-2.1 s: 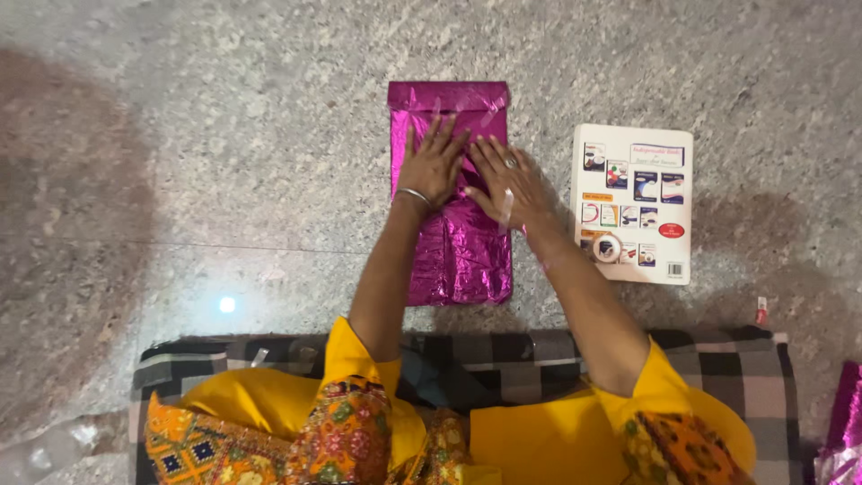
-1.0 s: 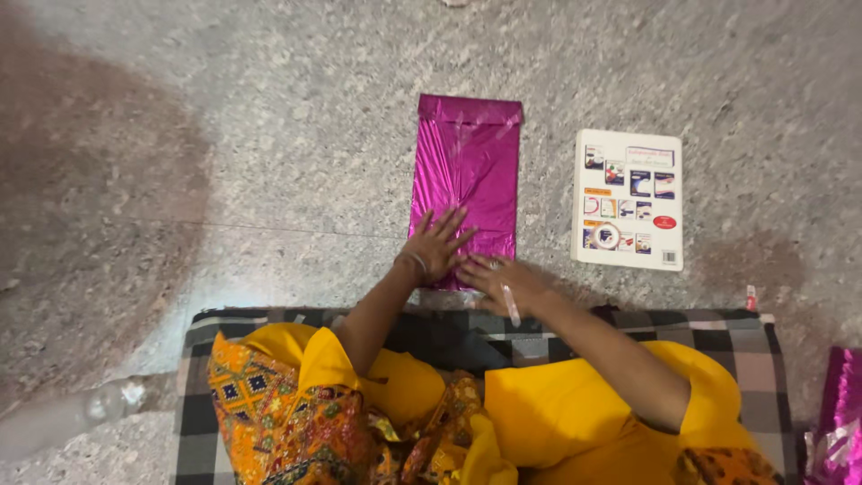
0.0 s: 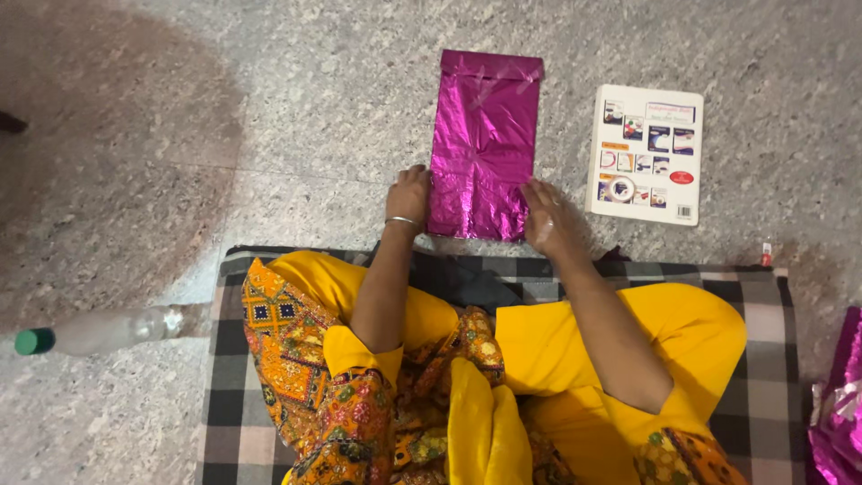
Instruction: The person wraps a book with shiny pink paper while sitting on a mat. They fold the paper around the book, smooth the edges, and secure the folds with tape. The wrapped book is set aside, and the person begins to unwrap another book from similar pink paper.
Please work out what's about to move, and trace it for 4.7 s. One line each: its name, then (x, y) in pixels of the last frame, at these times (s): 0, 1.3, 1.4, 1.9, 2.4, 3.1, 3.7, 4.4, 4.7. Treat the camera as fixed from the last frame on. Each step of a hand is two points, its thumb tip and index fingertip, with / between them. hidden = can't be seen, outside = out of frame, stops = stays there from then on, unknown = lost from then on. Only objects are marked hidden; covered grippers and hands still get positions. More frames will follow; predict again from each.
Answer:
book wrapped in shiny pink paper: (485, 137) (485, 136) (486, 136) (486, 164) (484, 160) (481, 158) (484, 181) (481, 173) (482, 173)
left hand: (425, 191)/(430, 177) (432, 210)/(421, 209) (430, 204)/(420, 197) (435, 222)/(426, 228) (430, 185)/(423, 168) (436, 175)/(430, 172) (441, 198)/(434, 189) (490, 195)/(487, 188) (495, 191)/(490, 185)
right hand: (533, 221)/(529, 188) (533, 240)/(520, 211) (527, 237)/(520, 222) (535, 243)/(536, 239) (533, 189)/(537, 187) (518, 214)/(531, 207) (530, 220)/(544, 220) (479, 232)/(486, 208) (478, 237)/(482, 208)

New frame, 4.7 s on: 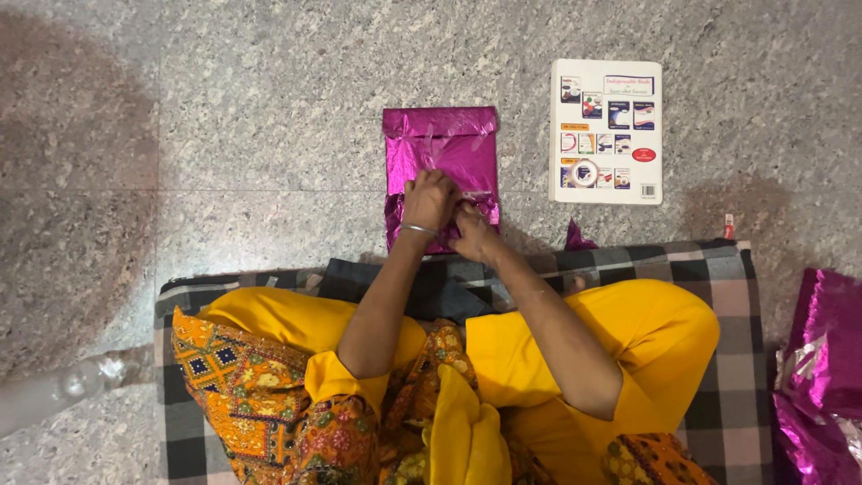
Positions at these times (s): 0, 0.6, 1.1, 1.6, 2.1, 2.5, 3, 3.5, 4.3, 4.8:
left hand: (457, 195)/(451, 189) (452, 184)/(446, 181) (454, 188)/(455, 185) (478, 197)/(463, 186) (456, 157)/(453, 151) (391, 212)/(399, 204) (397, 213)/(398, 201) (403, 232)/(404, 213) (404, 246)/(405, 233) (403, 231)/(396, 226)
right hand: (445, 241)/(446, 210) (444, 242)/(441, 217) (444, 239)/(447, 205) (440, 244)/(443, 212) (441, 231)/(437, 203) (478, 189)/(475, 172) (502, 203)/(508, 199) (493, 220)/(493, 210) (497, 236)/(503, 229) (498, 221)/(503, 219)

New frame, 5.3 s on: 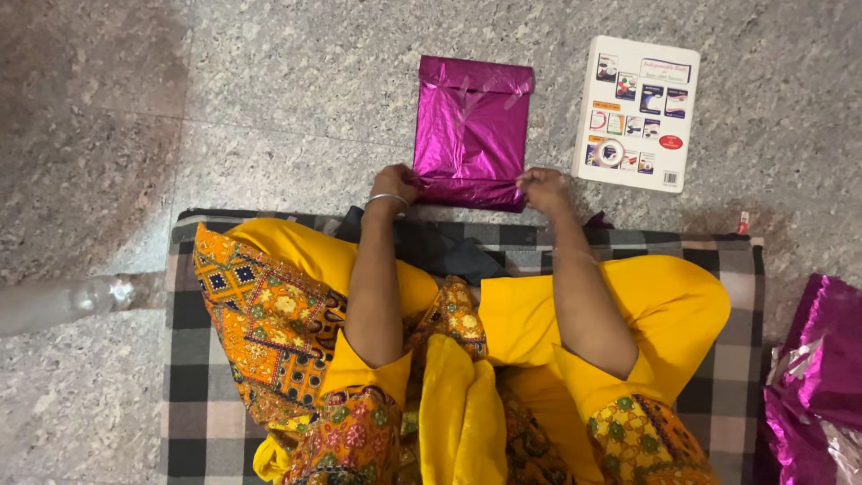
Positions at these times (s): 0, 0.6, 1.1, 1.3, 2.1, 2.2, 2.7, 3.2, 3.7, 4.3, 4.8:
book wrapped in shiny pink paper: (471, 133) (481, 131) (482, 129) (482, 130) (481, 131) (480, 132) (484, 129) (488, 126) (489, 122) (464, 144) (467, 143)
left hand: (417, 186)/(416, 178) (408, 166)/(407, 160) (411, 162)/(413, 159) (420, 170)/(419, 166) (427, 184)/(425, 169) (426, 179)/(422, 172) (427, 165)/(419, 167) (429, 155)/(425, 156) (428, 155)/(420, 154) (429, 197)/(424, 194) (429, 194)/(424, 190)
right hand: (518, 184)/(517, 184) (528, 187)/(522, 183) (526, 185)/(522, 182) (531, 186)/(523, 180) (533, 183)/(524, 180) (535, 185)/(526, 180) (523, 182)/(529, 184) (523, 179)/(527, 185) (524, 176)/(533, 180) (526, 172)/(531, 171) (532, 174)/(536, 170)

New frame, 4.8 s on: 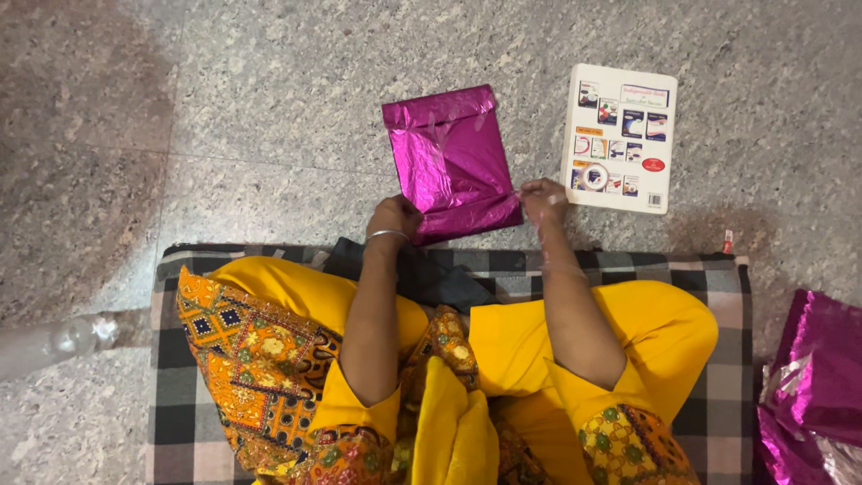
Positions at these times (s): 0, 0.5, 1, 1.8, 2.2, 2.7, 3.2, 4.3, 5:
strip of clear tape: (556, 199) (575, 200) (573, 202) (569, 205) (558, 209) hidden hidden (534, 194) hidden
left hand: (416, 215)/(411, 211) (420, 217)/(415, 216) (422, 219)/(416, 216) (421, 217)/(414, 214) (420, 217)/(414, 214) (418, 215)/(414, 213) (409, 208)/(402, 208) (469, 229)/(483, 192) (452, 241)/(433, 216)
right hand: (518, 192)/(522, 188) (529, 196)/(529, 198) (516, 204)/(524, 194) (523, 203)/(529, 193) (510, 213)/(505, 199) (517, 200)/(519, 198) (512, 197)/(514, 194) (509, 180)/(517, 181) (489, 244)/(493, 194)

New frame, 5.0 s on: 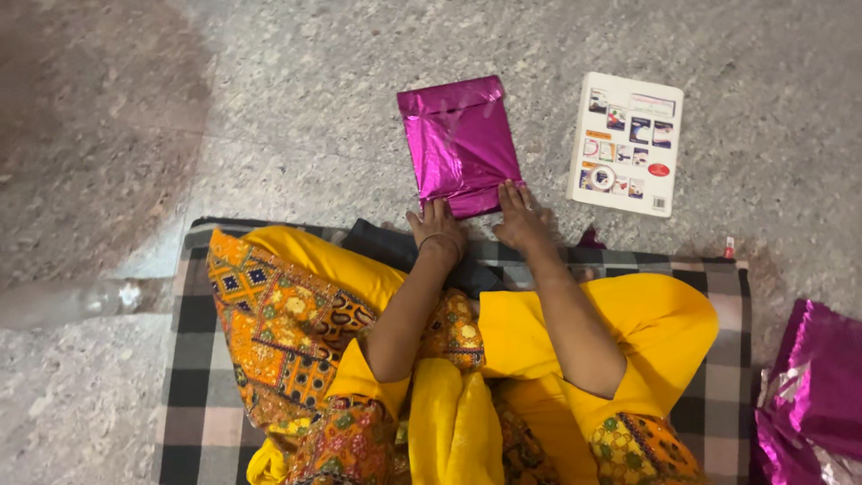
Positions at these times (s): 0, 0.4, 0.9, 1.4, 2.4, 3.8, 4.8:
left hand: (461, 227)/(444, 204) (448, 227)/(427, 201) (425, 218)/(427, 209) (434, 223)/(428, 214) (425, 204)/(419, 200) (397, 192)/(397, 193) (487, 222)/(502, 209)
right hand: (496, 231)/(502, 185) (489, 236)/(504, 188) (489, 236)/(506, 195) (477, 229)/(473, 199) (517, 187)/(522, 182) (421, 244)/(428, 204) (495, 243)/(499, 237)

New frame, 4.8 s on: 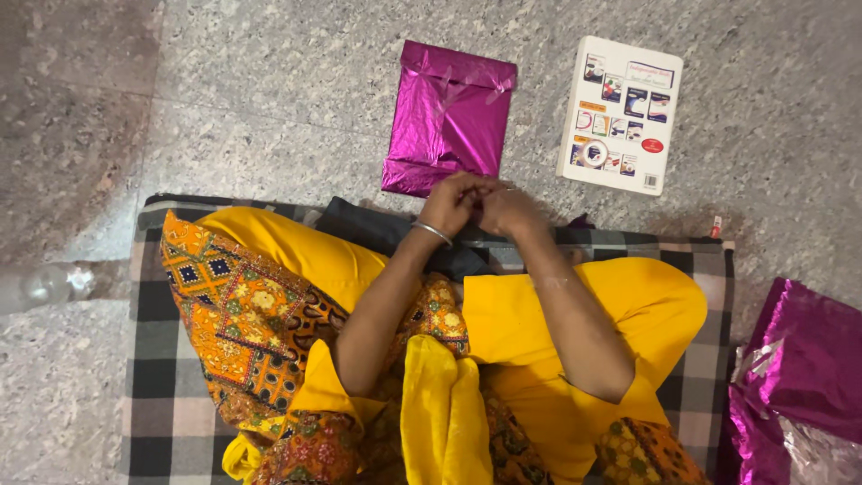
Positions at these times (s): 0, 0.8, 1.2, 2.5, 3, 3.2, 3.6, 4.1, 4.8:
strip of clear tape: hidden hidden hidden hidden hidden hidden hidden (537, 227) (504, 209)
left hand: (475, 197)/(491, 183) (466, 179)/(464, 176) (480, 185)/(472, 177) (484, 177)/(476, 164) (482, 171)/(449, 143) (482, 172)/(454, 149) (475, 151)/(466, 143) (503, 219)/(516, 201) (496, 230)/(496, 220)
right hand: (481, 217)/(485, 210) (465, 220)/(482, 185) (519, 205)/(492, 158) (493, 184)/(512, 158) (504, 195)/(527, 170) (501, 178)/(524, 166) (494, 181)/(521, 169) (476, 166)/(479, 159) (480, 165)/(478, 159)

